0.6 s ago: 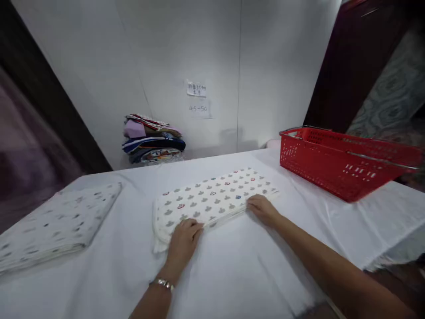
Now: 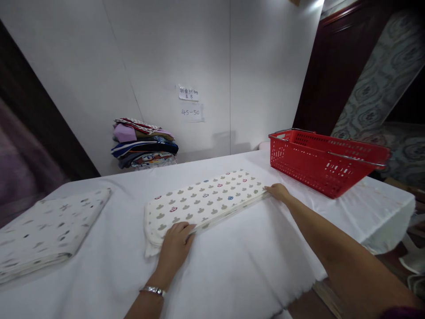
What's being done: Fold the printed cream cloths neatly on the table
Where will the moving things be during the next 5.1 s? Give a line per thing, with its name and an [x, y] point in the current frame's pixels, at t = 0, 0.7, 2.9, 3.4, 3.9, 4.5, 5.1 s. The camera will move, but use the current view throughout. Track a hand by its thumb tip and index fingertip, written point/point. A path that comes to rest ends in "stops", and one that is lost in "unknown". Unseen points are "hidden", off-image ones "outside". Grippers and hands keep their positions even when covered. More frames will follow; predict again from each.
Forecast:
cream mushroom-print cloth: [205, 200] [211, 201] [215, 187] [215, 184] [219, 182] [221, 197] [220, 197]
left hand: [192, 234]/[196, 226] [172, 248]/[187, 230] [185, 187]/[181, 194] [178, 194]/[174, 198] [177, 196]/[177, 198] [192, 230]/[186, 221] [204, 236]/[206, 237]
right hand: [265, 187]/[269, 193] [264, 191]/[271, 197] [245, 159]/[252, 155] [248, 174]/[253, 167] [204, 224]/[193, 216] [237, 246]/[224, 240] [222, 237]/[222, 244]

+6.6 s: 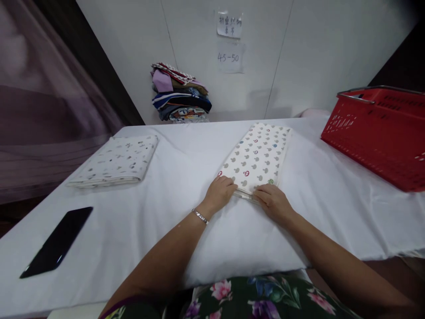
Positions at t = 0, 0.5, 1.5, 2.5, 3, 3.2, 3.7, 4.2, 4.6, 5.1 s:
left hand: [233, 187]/[235, 191] [232, 190]/[237, 194] [231, 190]/[237, 192] [232, 191]/[237, 194] [233, 190]/[237, 193] [236, 193]/[238, 192] [229, 189]/[234, 191] [227, 188]/[229, 192] [220, 190]/[227, 190] [221, 188]/[225, 190]

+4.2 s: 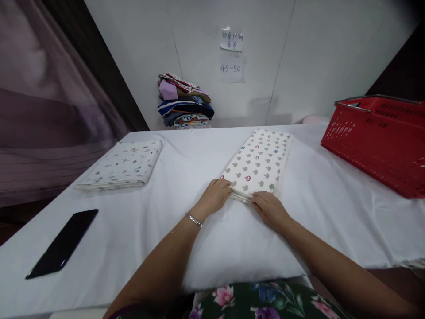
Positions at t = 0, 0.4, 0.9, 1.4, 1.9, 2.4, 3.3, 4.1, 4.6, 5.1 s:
left hand: [229, 192]/[231, 196] [222, 194]/[229, 194] [223, 192]/[227, 194] [224, 193]/[226, 196] [215, 190]/[219, 191] [218, 191]/[218, 189] [215, 187]/[218, 189] [217, 192]/[219, 189] [215, 191]/[219, 190] [222, 191]/[225, 192]
right hand: [254, 203]/[250, 203] [255, 204]/[247, 196] [256, 204]/[246, 197] [257, 204]/[247, 198] [256, 205]/[248, 200] [238, 196]/[236, 196] [225, 191]/[221, 191] [223, 193]/[217, 191] [240, 200]/[234, 196] [248, 195]/[241, 194]

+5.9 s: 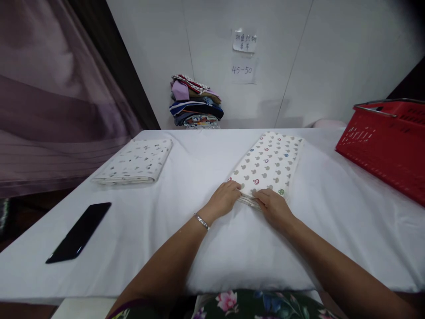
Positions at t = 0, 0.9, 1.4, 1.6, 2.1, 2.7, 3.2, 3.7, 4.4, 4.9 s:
left hand: [238, 195]/[239, 201] [241, 198]/[243, 201] stops
right hand: [257, 199]/[250, 197] [256, 203]/[251, 201] [261, 204]/[252, 201] [262, 203]/[253, 202] [260, 204]/[255, 206] [260, 204]/[255, 203] [258, 207]/[254, 204] [262, 205]/[254, 202] [258, 206]/[254, 202] [259, 205]/[253, 198]

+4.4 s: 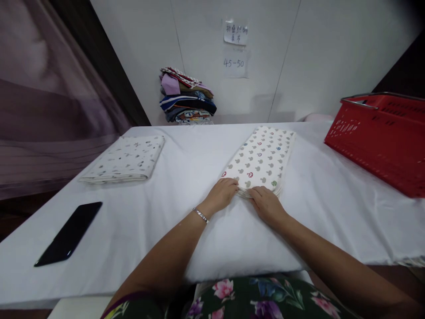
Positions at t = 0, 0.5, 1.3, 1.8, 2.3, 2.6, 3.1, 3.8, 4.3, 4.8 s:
left hand: [236, 190]/[238, 194] [236, 193]/[238, 193] [236, 190]/[238, 194] [233, 191]/[240, 190] [232, 191]/[236, 193] [234, 191]/[239, 192] [237, 191]/[240, 193] [232, 194]/[239, 195] [234, 192]/[243, 192] [246, 202]/[255, 196]
right hand: [252, 197]/[247, 195] [253, 197]/[247, 190] [251, 196]/[246, 198] [254, 200]/[246, 194] [258, 201]/[247, 196] [258, 204]/[250, 200] [254, 202]/[250, 201] [253, 201]/[246, 194] [252, 202]/[245, 194] [263, 207]/[253, 196]

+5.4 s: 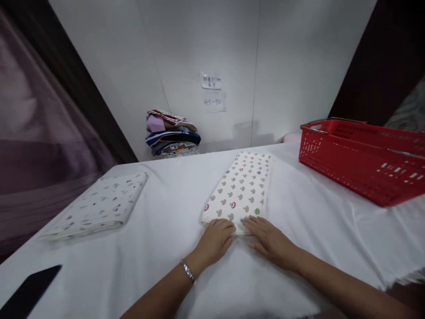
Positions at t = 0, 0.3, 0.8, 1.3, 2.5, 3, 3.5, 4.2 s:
cream mushroom-print cloth: [242, 189] [244, 189] [244, 189] [244, 189] [241, 187] [242, 189] [242, 193] [247, 196]
left hand: [233, 238]/[238, 234] [228, 214]/[231, 210] [227, 200]/[221, 190] [234, 187]/[226, 178] [265, 177]/[267, 175] [267, 191]/[271, 190] [262, 198]/[265, 199] [223, 182]/[230, 182]
right hand: [250, 246]/[242, 225] [245, 252]/[237, 227] [247, 252]/[237, 228] [242, 240]/[237, 230] [243, 228]/[231, 221] [250, 226]/[236, 218] [237, 246]/[220, 234] [223, 251]/[215, 246]

